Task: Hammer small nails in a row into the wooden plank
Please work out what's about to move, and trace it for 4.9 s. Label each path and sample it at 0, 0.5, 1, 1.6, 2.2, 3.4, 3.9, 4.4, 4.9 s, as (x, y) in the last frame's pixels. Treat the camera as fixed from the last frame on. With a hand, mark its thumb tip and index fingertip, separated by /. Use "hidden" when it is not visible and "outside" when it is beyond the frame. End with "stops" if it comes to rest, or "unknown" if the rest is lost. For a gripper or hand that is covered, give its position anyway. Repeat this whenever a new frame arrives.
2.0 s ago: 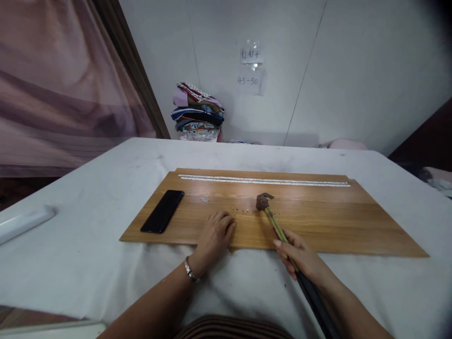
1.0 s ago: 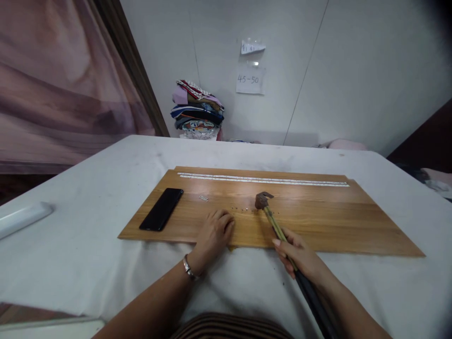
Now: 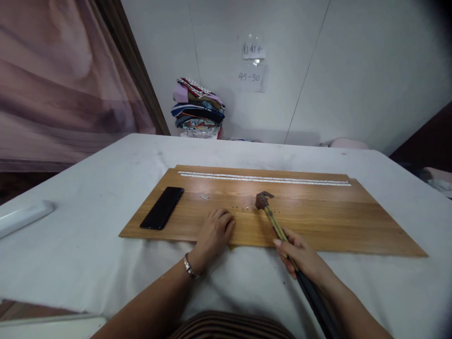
left hand: (234, 221)/(235, 221) (234, 221)/(236, 221) (234, 222)/(235, 224) (234, 224)/(235, 226) (202, 202)/(206, 206) (256, 230)/(251, 235) (256, 230)/(251, 236) (281, 226)/(287, 230) (274, 221)/(277, 232)
right hand: (272, 239)/(277, 243) (272, 239)/(274, 241) (272, 241)/(274, 245) (272, 240)/(277, 250) (273, 240)/(280, 250) (272, 239)/(272, 238) (272, 237)/(269, 234) (276, 236)/(273, 233) (268, 231)/(271, 241)

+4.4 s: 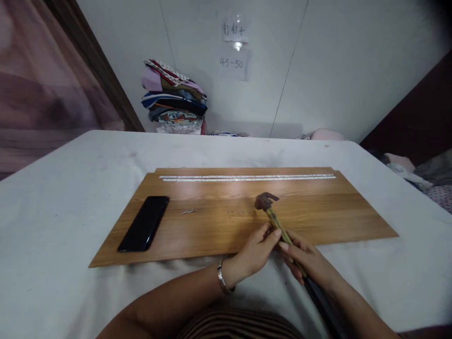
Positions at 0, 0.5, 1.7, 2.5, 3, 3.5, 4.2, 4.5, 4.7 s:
claw hammer with yellow and black handle: (287, 239) (280, 246) (272, 248) stops
left hand: (282, 231)/(286, 233) (275, 228)/(277, 236) (272, 230)/(272, 241) stops
right hand: (278, 242)/(273, 238) (270, 240)/(273, 247) (262, 240)/(269, 255) (261, 241)/(269, 255) (260, 243)/(269, 255) (259, 241)/(269, 258) (260, 240)/(267, 250) stops

